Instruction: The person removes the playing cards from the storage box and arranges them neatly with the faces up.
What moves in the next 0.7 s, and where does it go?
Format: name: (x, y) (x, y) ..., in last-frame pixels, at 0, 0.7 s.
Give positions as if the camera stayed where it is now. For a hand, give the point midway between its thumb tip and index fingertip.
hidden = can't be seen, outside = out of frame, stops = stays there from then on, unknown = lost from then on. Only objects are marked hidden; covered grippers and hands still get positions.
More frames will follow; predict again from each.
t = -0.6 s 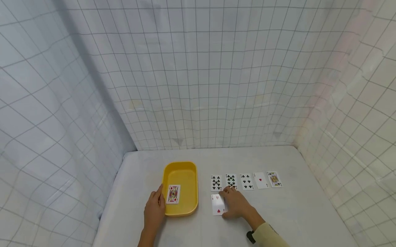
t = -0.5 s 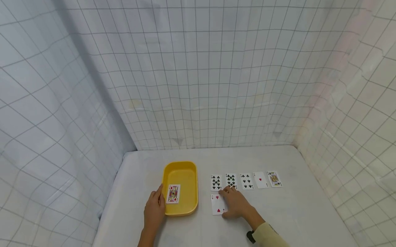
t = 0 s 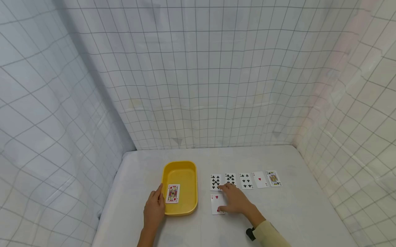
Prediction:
right hand: (212, 196) (189, 174)

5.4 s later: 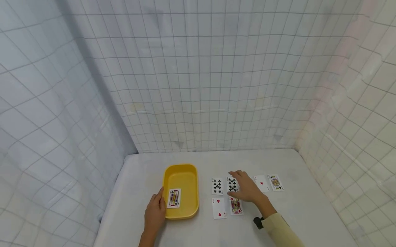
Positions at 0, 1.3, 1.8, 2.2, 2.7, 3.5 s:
king of spades card: (174, 198) (174, 198) (174, 198) (174, 198) (174, 198) (193, 186)
right hand: (221, 183) (175, 195) (175, 198) (173, 198) (172, 198) (188, 187)

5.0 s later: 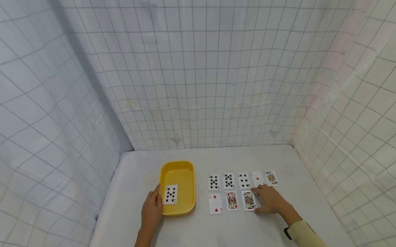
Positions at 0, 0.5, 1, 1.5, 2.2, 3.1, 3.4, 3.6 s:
eight of spades card: (170, 194) (170, 194) (170, 194) (170, 194) (170, 194) (171, 194) (172, 189) (181, 178)
right hand: (246, 200) (246, 198) (239, 181) (192, 174) (169, 191) (166, 195) (168, 189) (174, 180)

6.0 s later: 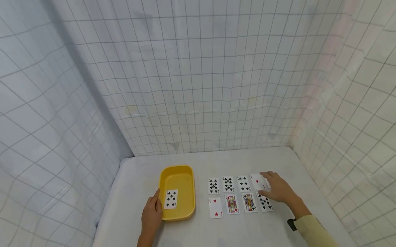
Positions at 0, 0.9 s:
right hand: (253, 182) (192, 170)

